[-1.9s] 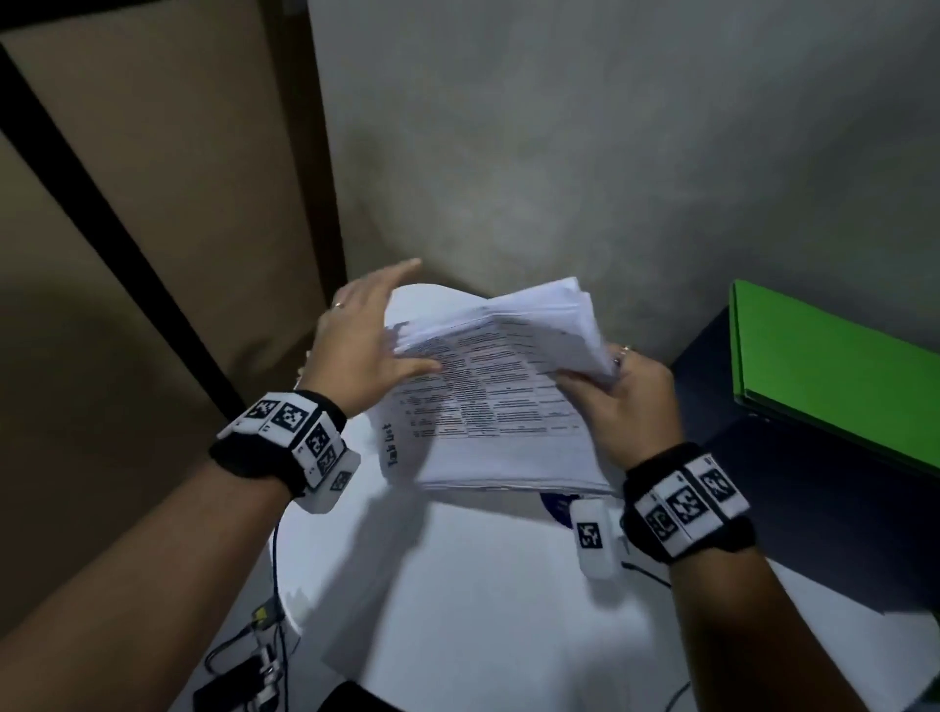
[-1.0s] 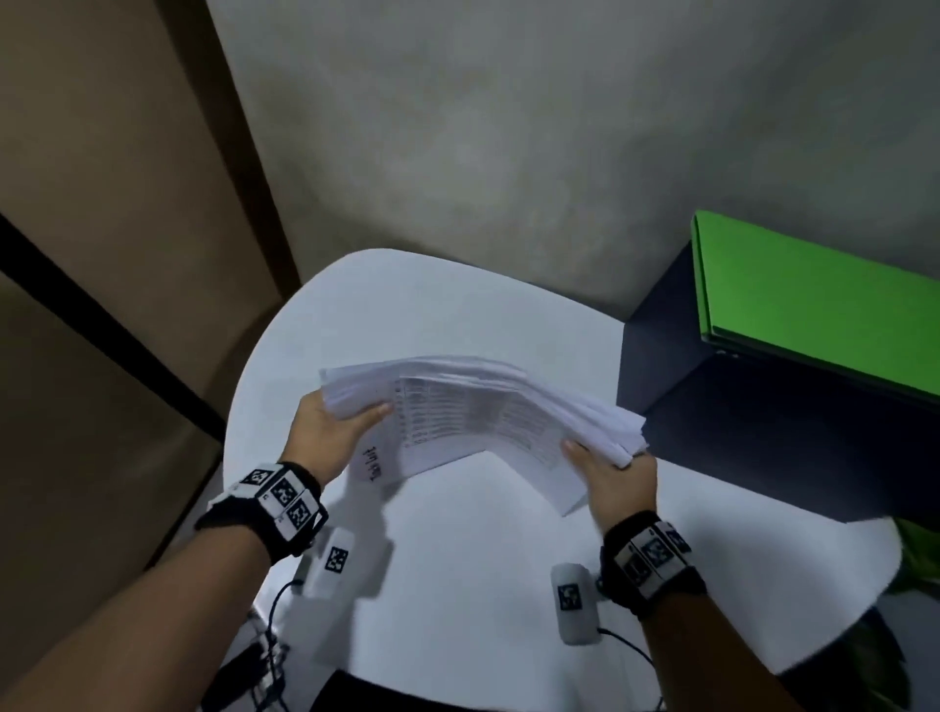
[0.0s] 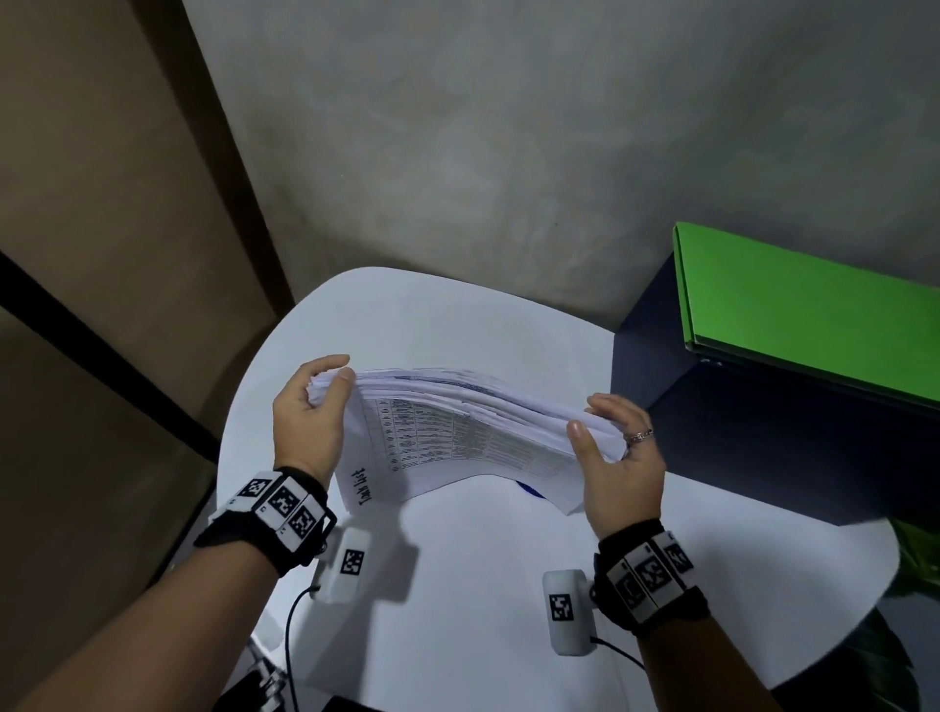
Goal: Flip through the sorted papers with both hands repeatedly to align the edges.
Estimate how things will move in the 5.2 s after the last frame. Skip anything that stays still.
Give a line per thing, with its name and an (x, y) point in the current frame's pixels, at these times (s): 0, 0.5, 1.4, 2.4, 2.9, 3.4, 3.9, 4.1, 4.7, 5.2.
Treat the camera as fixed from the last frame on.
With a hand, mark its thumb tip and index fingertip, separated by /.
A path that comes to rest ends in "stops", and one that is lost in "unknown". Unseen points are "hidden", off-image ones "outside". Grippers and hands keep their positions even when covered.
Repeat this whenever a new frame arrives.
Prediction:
stack of printed papers: (467, 426) (463, 426) (474, 430) (472, 422) (476, 423) (476, 426) (476, 415) (477, 414) (468, 427) (473, 391)
left hand: (343, 372)/(348, 362) (348, 367)/(358, 359) (389, 436)/(358, 359) (385, 447)/(368, 399) (382, 423)/(372, 401) (371, 426)/(368, 412) (366, 401)/(356, 375) (352, 380)/(360, 371) (392, 401)/(371, 384) (475, 314)/(481, 242)
right hand: (573, 425)/(585, 406) (566, 429)/(567, 408) (575, 431)/(613, 394) (564, 458)/(587, 436) (562, 445)/(579, 427) (562, 457)/(576, 441) (591, 421)/(608, 401) (590, 420)/(611, 393) (565, 438)/(583, 406) (513, 363)/(515, 353)

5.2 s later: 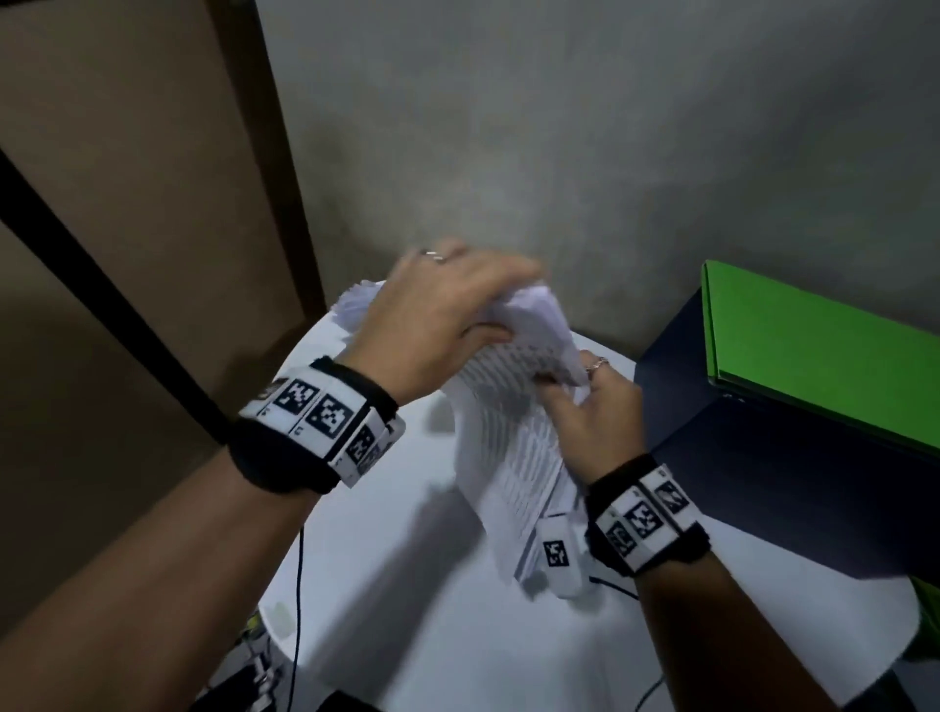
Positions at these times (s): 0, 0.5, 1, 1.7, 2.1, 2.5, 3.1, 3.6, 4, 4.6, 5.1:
stack of printed papers: (502, 404) (511, 365) (512, 396) (491, 411) (487, 424) (492, 444) (484, 443) (484, 448) (479, 446) (500, 380) (507, 427)
left hand: (513, 331)/(524, 266) (441, 341)/(433, 330) (458, 379)/(454, 368) (379, 387)/(368, 370) (395, 409)/(371, 388) (389, 439)/(380, 425) (370, 398)/(378, 390) (398, 436)/(386, 416) (397, 437)/(378, 401) (439, 356)/(432, 342) (454, 431)/(416, 391)
right hand: (541, 381)/(544, 372) (565, 397)/(573, 390) (551, 381)/(618, 274) (584, 395)/(591, 371) (569, 471)/(591, 452) (576, 484)/(586, 469) (592, 468)/(636, 429) (578, 489)/(595, 474) (565, 465)/(579, 455) (565, 397)/(679, 355) (536, 453)/(556, 430)

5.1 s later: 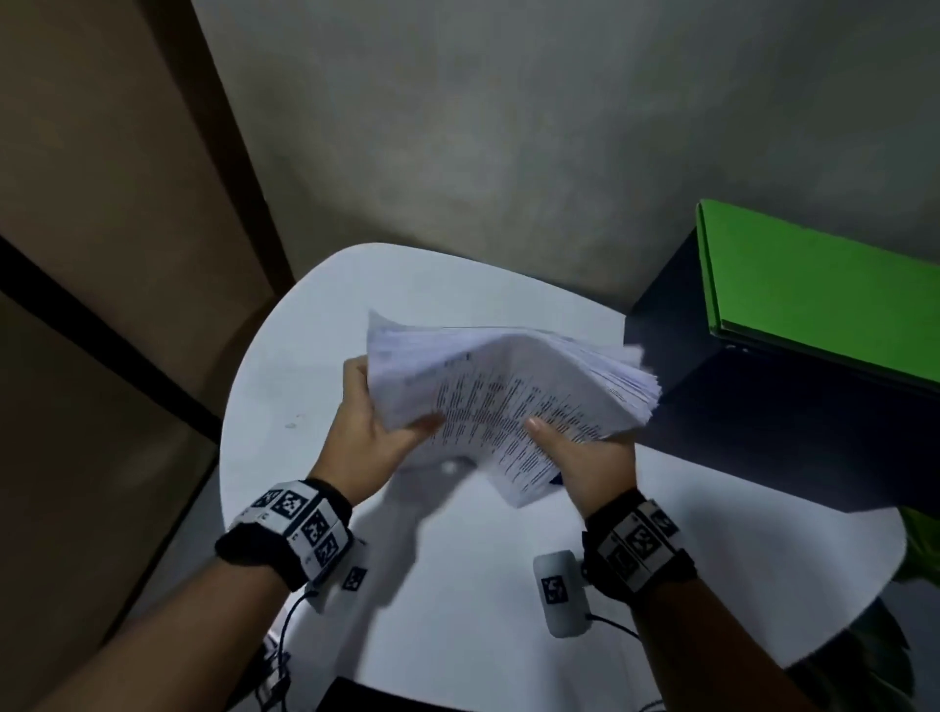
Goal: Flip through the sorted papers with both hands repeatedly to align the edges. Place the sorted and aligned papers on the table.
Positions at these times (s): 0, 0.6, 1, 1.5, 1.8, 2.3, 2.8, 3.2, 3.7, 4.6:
stack of printed papers: (499, 399) (504, 380) (502, 395) (504, 389) (482, 425) (469, 478) (510, 396) (509, 398) (512, 399) (491, 386)
left hand: (441, 409)/(397, 367) (403, 361)/(386, 304) (447, 368)/(435, 331) (449, 393)/(432, 371) (433, 404)/(423, 389) (414, 449)/(395, 453) (432, 413)/(419, 384) (448, 397)/(413, 340) (442, 380)/(400, 329) (425, 387)/(412, 364)
right hand: (532, 424)/(551, 398) (600, 368)/(634, 339) (538, 407)/(564, 376) (522, 426)/(543, 404) (518, 433)/(545, 413) (522, 470)/(533, 457) (537, 437)/(560, 408) (532, 441)/(557, 411) (532, 428)/(556, 400) (523, 418)/(544, 401)

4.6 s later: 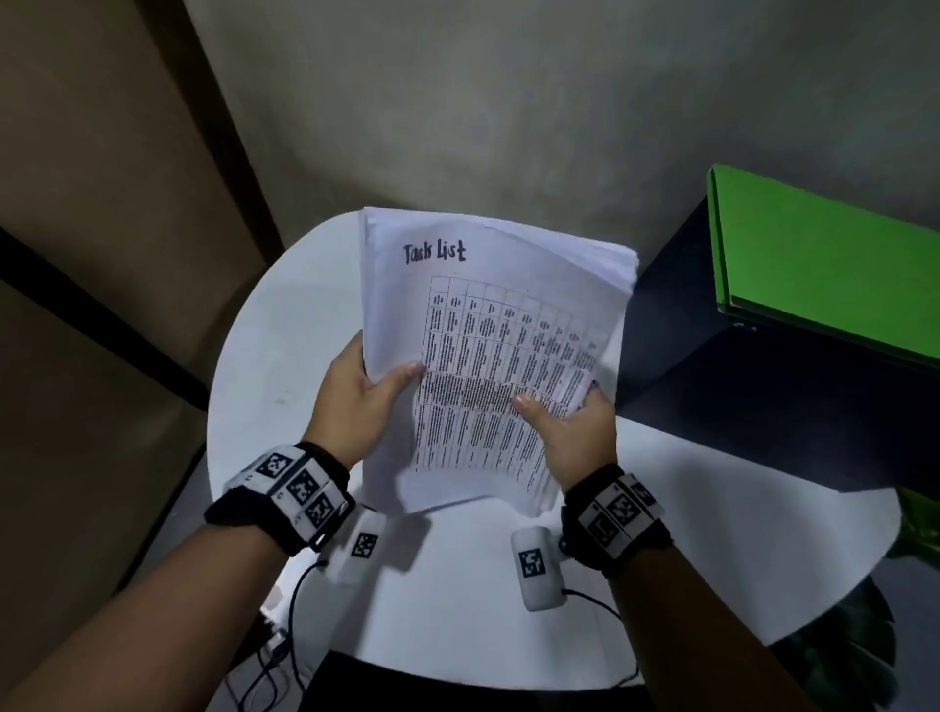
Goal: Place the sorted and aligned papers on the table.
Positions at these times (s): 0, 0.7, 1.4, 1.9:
stack of printed papers: (485, 364) (452, 457) (467, 396) (491, 365)
left hand: (415, 365)/(402, 340) (406, 443)/(388, 464) (399, 394)/(378, 376) (424, 401)/(408, 382)
right hand: (518, 398)/(540, 380) (514, 460)/(531, 432) (526, 420)/(538, 393) (497, 411)/(533, 393)

